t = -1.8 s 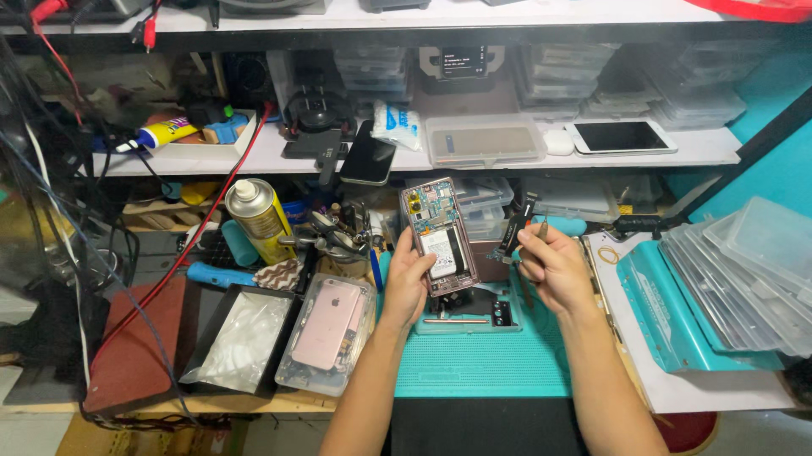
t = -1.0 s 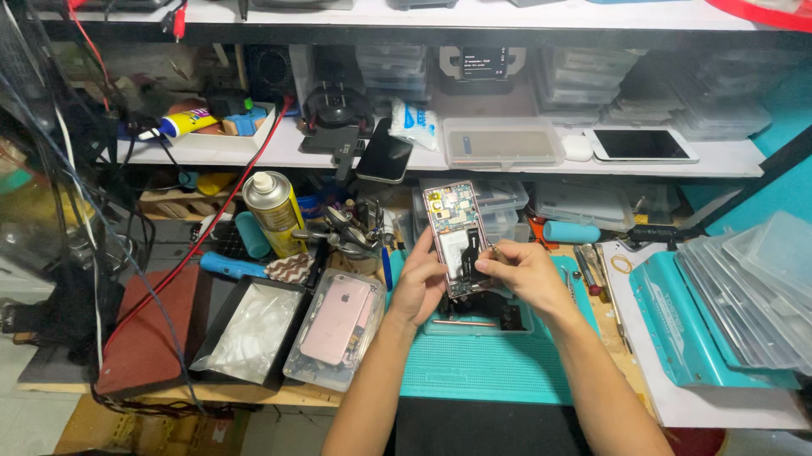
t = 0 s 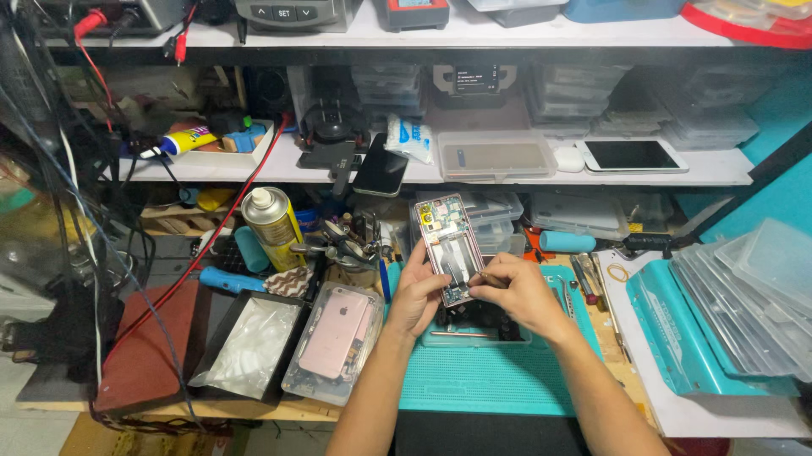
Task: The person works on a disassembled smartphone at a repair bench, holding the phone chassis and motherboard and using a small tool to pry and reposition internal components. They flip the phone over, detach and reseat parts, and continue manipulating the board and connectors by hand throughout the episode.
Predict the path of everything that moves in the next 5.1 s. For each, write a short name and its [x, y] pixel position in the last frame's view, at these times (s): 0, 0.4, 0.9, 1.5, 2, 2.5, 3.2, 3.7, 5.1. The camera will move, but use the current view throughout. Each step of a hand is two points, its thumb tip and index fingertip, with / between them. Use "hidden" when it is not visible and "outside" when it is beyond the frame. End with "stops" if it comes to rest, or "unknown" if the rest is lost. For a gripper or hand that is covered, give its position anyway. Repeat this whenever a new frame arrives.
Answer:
metal tweezers: [492, 279] [483, 288] [473, 309] [476, 306] [478, 304] [480, 294] [486, 289] [486, 290] [505, 272]
left hand: [449, 279]/[439, 229] [453, 287]/[437, 230] [442, 282]/[425, 239] [448, 292]/[440, 244] [449, 293]/[449, 255] [452, 288]/[453, 260] [456, 295]/[451, 253] [455, 293]/[451, 253] [446, 285]/[438, 244]
right hand: [474, 292]/[475, 283] [469, 298]/[471, 288] [466, 313]/[462, 299] [472, 311]/[461, 294] [466, 302]/[466, 293] [469, 294]/[471, 288] [469, 294]/[472, 285] [472, 294]/[470, 285] [479, 277]/[478, 260]

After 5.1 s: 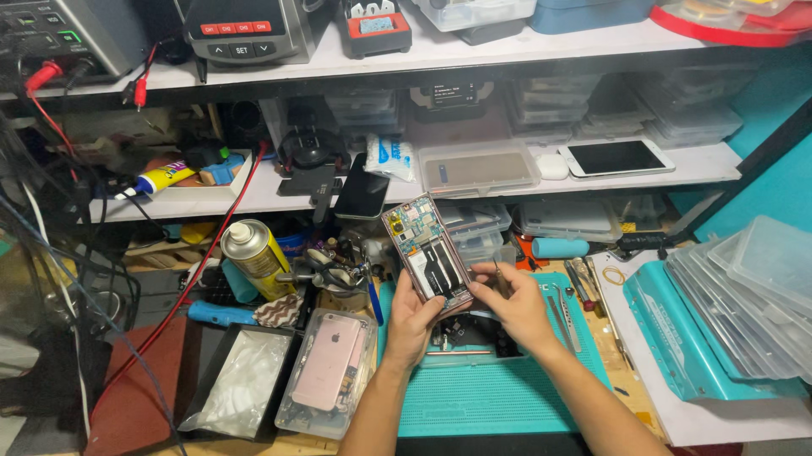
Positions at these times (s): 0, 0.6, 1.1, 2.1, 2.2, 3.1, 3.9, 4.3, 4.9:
opened smartphone chassis: [429, 256] [461, 266] [462, 278] [460, 281] [461, 281] [458, 282] [391, 273] [398, 273] [456, 277]
black flex cable: [436, 271] [465, 286] [465, 292] [466, 303] [468, 302] [451, 295] [378, 281] [385, 281] hidden
metal tweezers: [500, 280] [504, 261] [495, 273] [493, 265] [495, 264] [528, 256] [488, 317] [478, 329] [594, 242]
bronze stylus pen: [457, 353] [457, 353] [457, 353] [457, 353] [457, 353] [457, 353] [457, 353] [457, 353] [520, 256]
left hand: [441, 298]/[430, 257] [463, 316]/[456, 270] [456, 299]/[450, 287] [459, 294]/[454, 282] [460, 295]/[455, 280] [415, 282]/[431, 266] [422, 293]/[422, 281] [425, 291]/[427, 282] [449, 290]/[443, 281]
right hand: [474, 287]/[472, 269] [477, 270]/[472, 254] [466, 286]/[462, 271] [464, 276]/[462, 269] [468, 275]/[466, 269] [501, 263]/[497, 264] [490, 344]/[490, 335] [488, 349]/[487, 343] [556, 246]/[551, 238]

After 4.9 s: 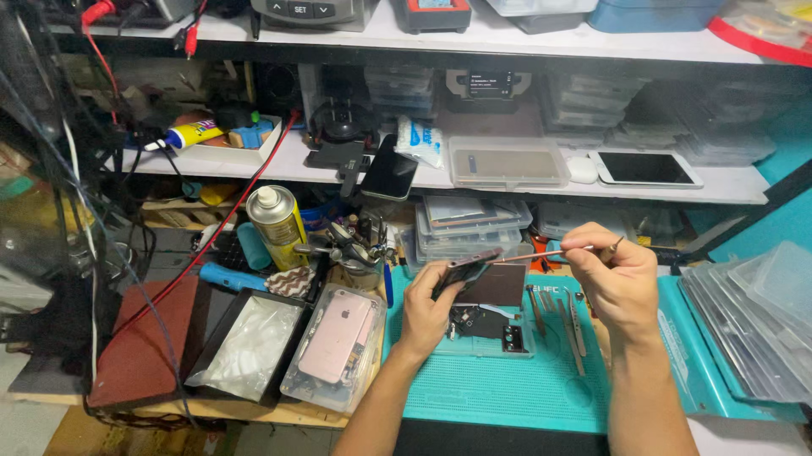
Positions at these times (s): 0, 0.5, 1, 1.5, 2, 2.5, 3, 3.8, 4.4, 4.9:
opened smartphone chassis: [466, 271] [473, 280] [477, 286] [451, 286] [450, 287] [451, 286] [451, 292] [462, 266] [467, 301] [467, 290]
black flex cable: hidden hidden hidden hidden hidden [451, 269] [449, 274] [469, 248] [483, 305] [476, 304]
metal tweezers: [610, 251] [565, 251] [522, 263] [483, 289] [473, 285] [529, 267] [488, 289] [540, 255] [495, 275] [500, 275]
bronze stylus pen: [539, 255] [511, 255] [483, 265] hidden hidden hidden hidden hidden hidden hidden
left hand: [457, 282]/[452, 273] [467, 287]/[469, 272] [472, 294]/[475, 277] [464, 294]/[463, 286] [458, 295]/[456, 288] [452, 285]/[451, 274] [449, 292]/[448, 271] [453, 307]/[451, 274] [428, 282]/[435, 270] [461, 286]/[454, 256]
right hand: [571, 250]/[568, 242] [536, 244]/[533, 242] [498, 259]/[499, 239] [470, 273]/[460, 258] [472, 273]/[458, 260] [496, 261]/[499, 236] [469, 299]/[476, 304] [508, 253]/[524, 224] [476, 281]/[484, 282] [476, 277]/[473, 277]

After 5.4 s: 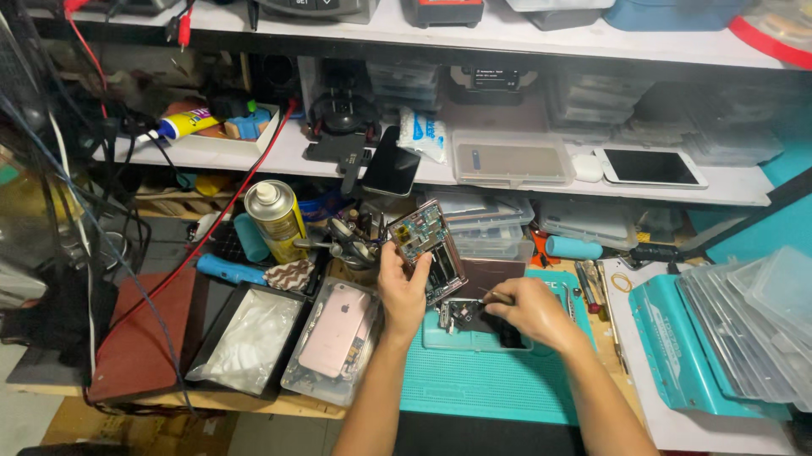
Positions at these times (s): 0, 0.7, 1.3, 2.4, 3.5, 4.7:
opened smartphone chassis: [428, 251] [426, 247] [423, 251] [459, 271] [431, 249] [424, 249]
black flex cable: [440, 263] hidden hidden [466, 284] [449, 250] [443, 250]
metal tweezers: [497, 296] [473, 306] [482, 301] [544, 273] hidden [493, 304]
small black speaker module: hidden hidden [471, 313] [493, 273] [494, 271] [475, 257]
left hand: [428, 255]/[413, 239] [426, 255]/[410, 240] [424, 257]/[408, 243] [451, 285]/[427, 232] [448, 270]/[444, 248] [446, 270]/[439, 251]
right hand: [488, 310]/[489, 299] [463, 329]/[476, 308] [473, 310]/[476, 317] [519, 285]/[511, 275] [502, 292]/[507, 285] [472, 284]/[475, 268]

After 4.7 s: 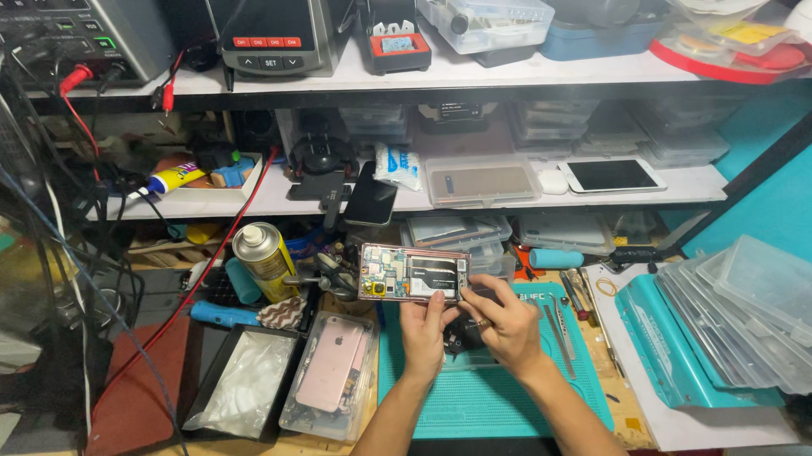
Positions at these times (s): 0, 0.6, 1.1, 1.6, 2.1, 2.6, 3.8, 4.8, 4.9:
opened smartphone chassis: [414, 275] [418, 280] [422, 286] [475, 294] [466, 304] [456, 309] [444, 326] [452, 331] [452, 328]
black flex cable: [433, 274] [435, 281] [441, 288] [446, 292] [451, 297] [456, 301] [443, 309] [450, 316] [450, 312]
metal tweezers: [486, 322] [513, 291] [508, 290] [521, 287] [500, 282] [513, 276] [506, 283] [492, 292] [499, 287]
small black speaker module: [463, 277] [465, 293] [470, 306] [470, 297] [470, 286] [470, 276] [450, 277] [454, 284] [456, 280]
left hand: [438, 293]/[429, 276] [454, 306]/[428, 277] [458, 315]/[440, 287] [471, 305]/[457, 280] [472, 287]/[471, 278] [454, 276]/[455, 270] [457, 279]/[459, 273] [459, 285]/[458, 276] [449, 279]/[454, 279]
right hand: [463, 304]/[465, 288] [479, 290]/[477, 280] [479, 290]/[475, 290] [502, 285]/[502, 277] [484, 281]/[483, 274] [494, 283]/[488, 274] [482, 284]/[470, 292] [475, 289]/[481, 301] [477, 286]/[477, 298]

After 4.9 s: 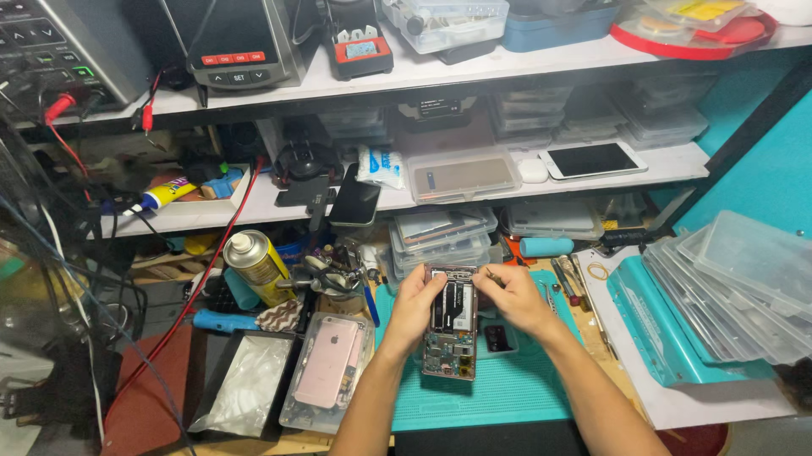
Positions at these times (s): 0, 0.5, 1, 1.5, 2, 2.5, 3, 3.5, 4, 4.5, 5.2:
opened smartphone chassis: [450, 322] [449, 308] [436, 246] [401, 253] [401, 257] [396, 256] [391, 259] [383, 261] [385, 261] [372, 269] [382, 267]
black flex cable: [448, 307] [455, 296] [454, 247] [419, 255] [421, 259] [416, 257] [410, 258] [403, 258] [405, 259] [391, 264] [402, 261]
metal tweezers: [495, 279] [496, 270] [508, 268] [506, 283] [510, 282] hidden hidden hidden hidden [445, 306] [438, 309]
small black speaker module: [452, 275] [474, 274] [481, 265] [440, 268] [441, 272] [436, 270] [431, 269] [422, 265] [425, 264] [413, 265] [421, 264]
bronze phone back cover: hidden hidden [465, 295] [465, 295] [470, 299] [463, 299] [438, 293] [438, 294] [445, 291] [440, 295] [434, 297]
left hand: [445, 274]/[450, 274] [451, 268]/[432, 247] [449, 267]/[445, 249] [411, 271]/[412, 263] [411, 275]/[411, 263] [406, 275]/[406, 265] [403, 277]/[407, 278] [396, 277]/[399, 278] [397, 278]/[402, 282] [387, 283]/[387, 279] [394, 279]/[395, 277]
right hand: [472, 280]/[473, 291] [475, 272]/[472, 280] [487, 268]/[488, 274] [496, 296]/[495, 269] [498, 301]/[504, 275] [488, 316]/[486, 275] [436, 306]/[447, 282] [442, 307]/[446, 283] [457, 317]/[453, 310] [455, 311]/[454, 302] [444, 313]/[448, 293]

